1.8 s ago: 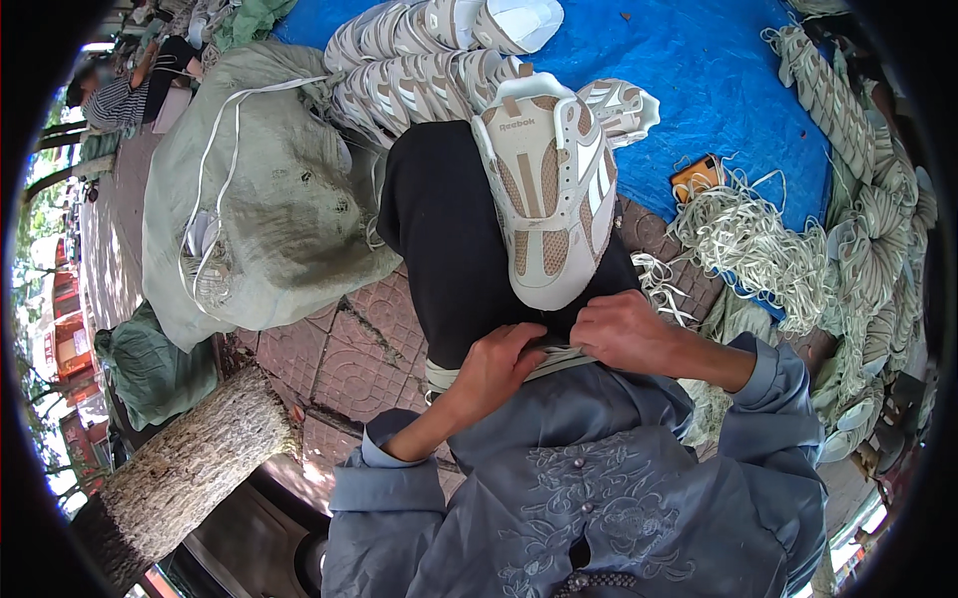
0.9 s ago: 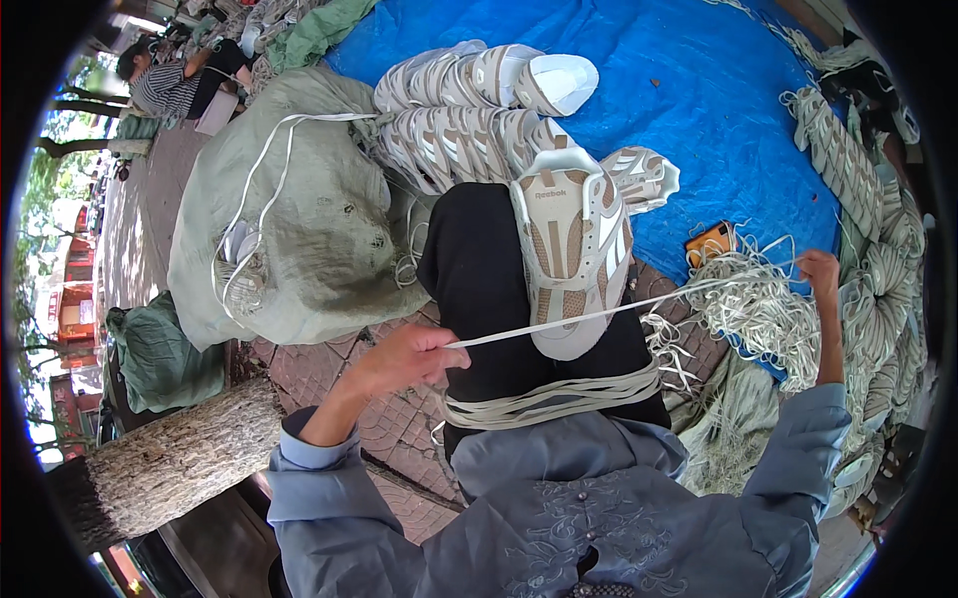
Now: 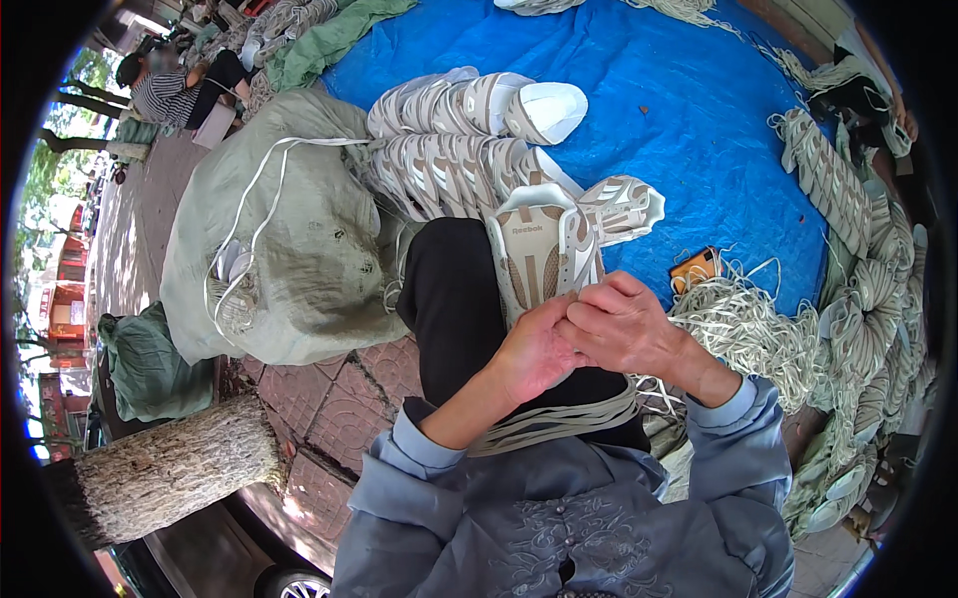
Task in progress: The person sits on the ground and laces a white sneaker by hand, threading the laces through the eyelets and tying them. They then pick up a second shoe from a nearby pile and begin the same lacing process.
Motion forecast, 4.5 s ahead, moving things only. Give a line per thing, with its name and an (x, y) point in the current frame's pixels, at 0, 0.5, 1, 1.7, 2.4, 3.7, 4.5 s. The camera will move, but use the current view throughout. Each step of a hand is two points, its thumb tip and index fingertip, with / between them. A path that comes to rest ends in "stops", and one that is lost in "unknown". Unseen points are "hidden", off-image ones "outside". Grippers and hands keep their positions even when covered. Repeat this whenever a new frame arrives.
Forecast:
white and beige sneaker upper: (545, 262) (545, 284) (532, 284) (527, 274) (523, 274) (547, 271) (547, 270)
flat white shoelace: (636, 374) (638, 302) (566, 307) (559, 308) (544, 309) (544, 306) (549, 302)
left hand: (563, 294)/(596, 299) (541, 380)/(555, 348) (564, 376)/(572, 347) (559, 377)/(572, 350) (551, 370)/(560, 345) (533, 307)/(522, 305) (543, 306)/(534, 301)
right hand: (585, 342)/(573, 329) (658, 285)/(664, 280) (578, 306)/(580, 306) (566, 308)/(568, 304) (556, 299)/(553, 295) (561, 305)/(550, 288) (570, 297)/(563, 277)

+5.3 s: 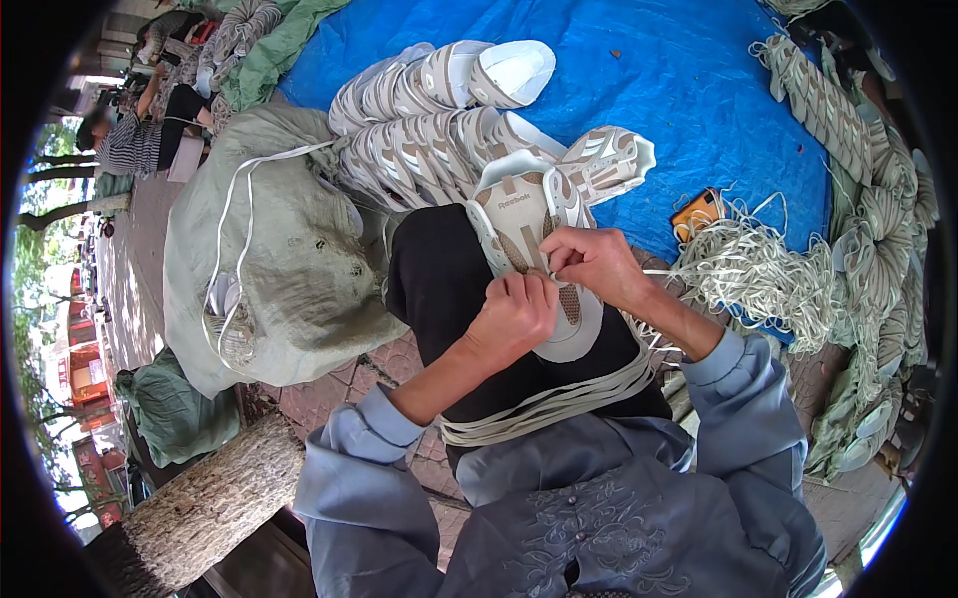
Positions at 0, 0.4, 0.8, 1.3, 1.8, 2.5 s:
white and beige sneaker upper: (531, 254) (534, 253) (533, 252) (532, 253) (542, 271) (542, 271)
flat white shoelace: (557, 283) (543, 285) (542, 285) (546, 284) (491, 305) (545, 281)
left hand: (525, 295)/(528, 284) (511, 302)/(507, 295) (526, 296)/(518, 291) (512, 298)/(514, 294) (189, 383)/(187, 383) (465, 280)/(493, 267)
right hand: (560, 271)/(550, 249) (562, 290)/(546, 253) (562, 292)/(542, 253) (557, 294)/(539, 256) (645, 280)/(634, 248) (662, 243)/(653, 228)

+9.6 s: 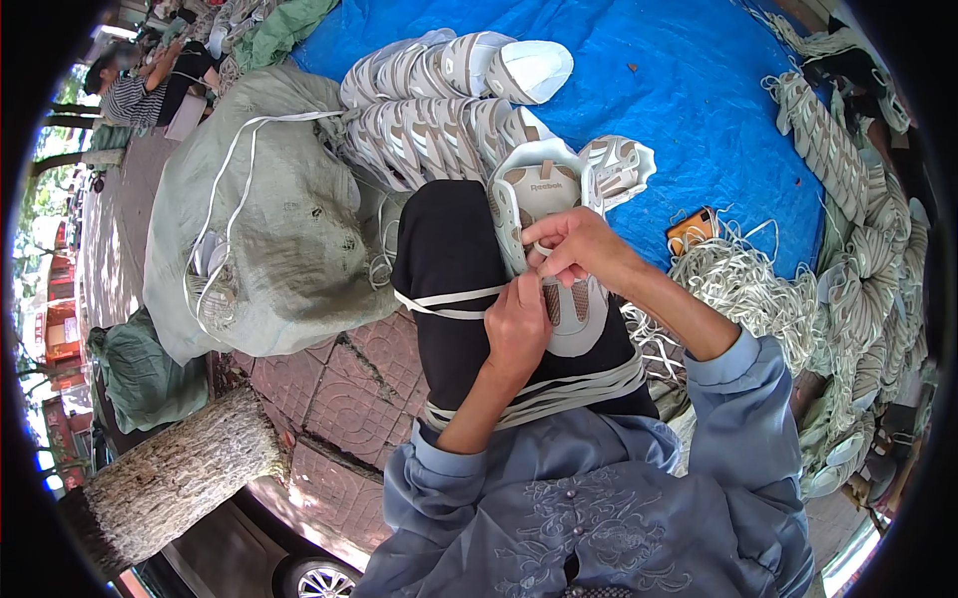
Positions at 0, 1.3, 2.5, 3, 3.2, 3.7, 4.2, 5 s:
flat white shoelace: (542, 269) (530, 283) (538, 278) (557, 273) (567, 274) (568, 276) (580, 277) (583, 276)
left hand: (535, 287)/(534, 273) (517, 306)/(511, 277) (523, 290)/(514, 281) (552, 274)/(549, 270) (555, 268)/(551, 263) (545, 255)/(544, 242) (575, 251)/(575, 237) (583, 255)/(578, 255)
right hand: (545, 267)/(525, 242) (541, 268)/(528, 263) (552, 266)/(556, 262) (566, 272)/(569, 263) (576, 281)/(574, 267) (606, 254)/(599, 244) (595, 287)/(595, 283) (594, 280)/(600, 278)

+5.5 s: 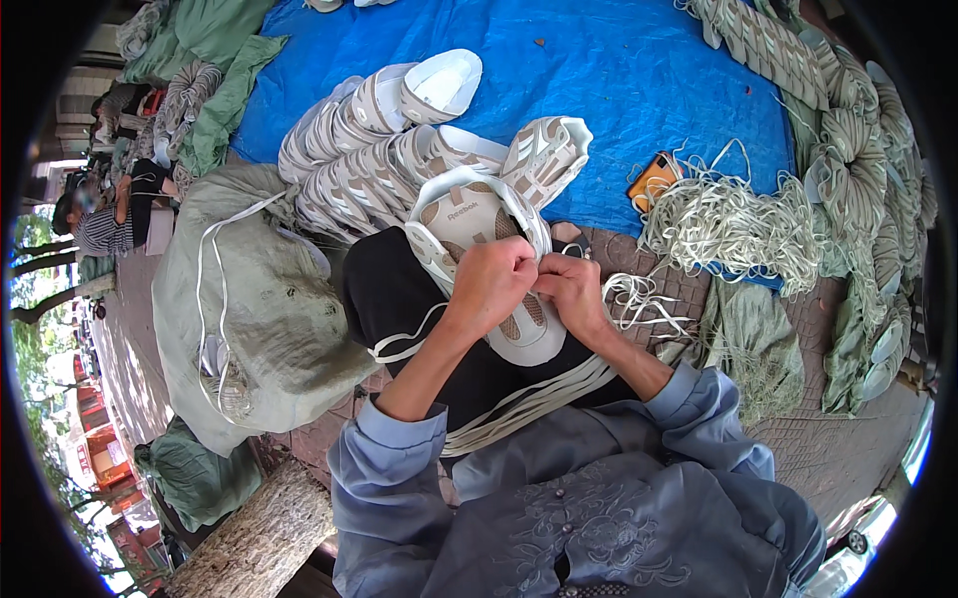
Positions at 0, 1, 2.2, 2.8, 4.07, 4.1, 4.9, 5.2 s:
white and beige sneaker upper: (488, 263) (486, 266) (481, 273) (486, 259) (486, 251) (483, 251) (454, 260) (454, 260)
flat white shoelace: (533, 287) (522, 276) (508, 289) (496, 294) (490, 278) (491, 278) (483, 257) (499, 251)
left hand: (526, 262)/(527, 263) (512, 275)/(520, 277) (503, 265)/(508, 264) (522, 265)/(525, 260) (473, 270)/(470, 264) (471, 271)/(468, 264) (473, 249)/(475, 238) (484, 240)/(489, 232)
right hand: (528, 285)/(534, 281) (527, 280)/(533, 255) (528, 286)/(536, 281) (545, 273)/(550, 272) (526, 285)/(520, 260) (523, 287)/(516, 260) (479, 240)/(478, 230) (489, 231)/(485, 221)

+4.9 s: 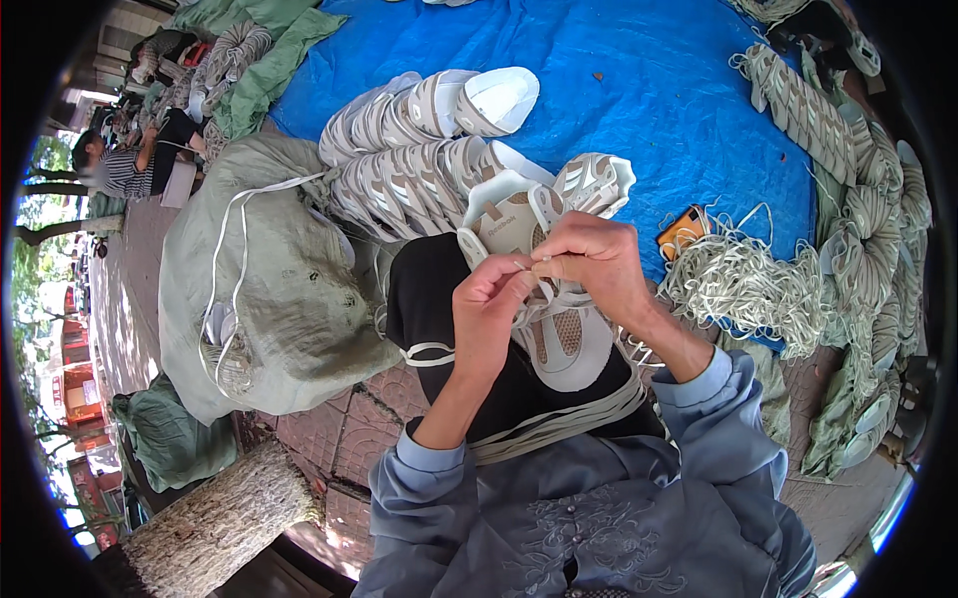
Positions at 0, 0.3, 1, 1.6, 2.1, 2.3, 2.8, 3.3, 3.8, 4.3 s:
flat white shoelace: (539, 284) (554, 280) (542, 300) (452, 243) (535, 299) (528, 320) (512, 326) (504, 330) (533, 217) (527, 221)
left hand: (529, 274)/(533, 264) (540, 267)/(546, 260) (539, 284)/(544, 286) (203, 36)/(221, 21) (558, 357)/(574, 332) (513, 376)/(514, 364) (428, 378)/(428, 371) (543, 393)/(558, 368) (562, 385)/(580, 368) (518, 338)/(524, 313)
right hand: (539, 267)/(541, 257) (548, 260)/(547, 250) (549, 289)/(521, 263) (496, 318)/(471, 285) (499, 238)/(493, 253) (499, 236)/(496, 250) (495, 244)/(492, 261) (466, 243)/(472, 265) (438, 2)/(436, 22) (411, 65)/(417, 85)

